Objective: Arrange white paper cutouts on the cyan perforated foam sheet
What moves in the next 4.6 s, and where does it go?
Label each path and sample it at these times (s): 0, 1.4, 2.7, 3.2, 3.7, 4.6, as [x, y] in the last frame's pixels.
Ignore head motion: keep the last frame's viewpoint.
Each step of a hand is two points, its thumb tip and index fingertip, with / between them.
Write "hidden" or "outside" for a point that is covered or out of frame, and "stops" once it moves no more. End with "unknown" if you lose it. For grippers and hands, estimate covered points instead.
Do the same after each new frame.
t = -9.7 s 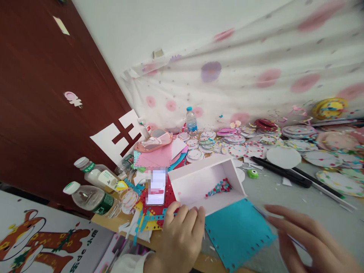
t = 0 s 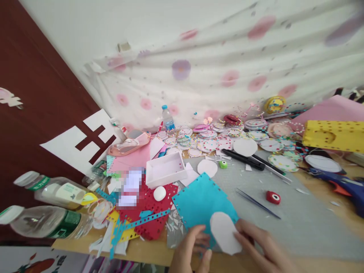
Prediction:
white rectangular box: [166, 169] [166, 169] [107, 183] [156, 182] [165, 169] [166, 170]
cyan perforated foam sheet: [204, 206] hidden [216, 226] stops
white oval paper cutout: hidden [251, 178] [251, 178] [251, 178] [251, 178] [243, 174]
white paper with curved notch: [189, 175] [189, 175] [188, 171] [240, 196] [245, 203] [216, 218]

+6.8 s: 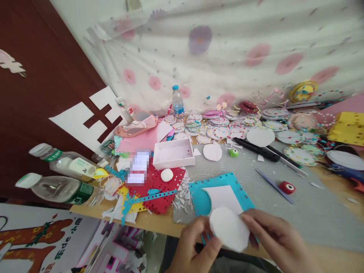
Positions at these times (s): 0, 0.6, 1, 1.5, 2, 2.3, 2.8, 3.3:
white oval paper cutout: [229, 228] [218, 239] [190, 222] [232, 174] [237, 171] stops
black marker with green tip: [284, 157] [284, 157] [284, 157] [284, 157] [284, 157] [284, 156] [296, 154] [263, 219]
left hand: [214, 239]/[215, 225] [221, 242]/[220, 229] [194, 224]/[193, 211] [199, 220]/[200, 211] [207, 221]/[204, 206] [208, 217]/[208, 197] [207, 204]/[208, 208] [238, 242]/[231, 209]
right hand: [242, 215]/[243, 235] [252, 216]/[250, 232] [256, 173]/[251, 173] [245, 182]/[244, 184] [320, 177]/[316, 177] [294, 167]/[297, 167] [317, 167]/[323, 166] [303, 206]/[289, 208]

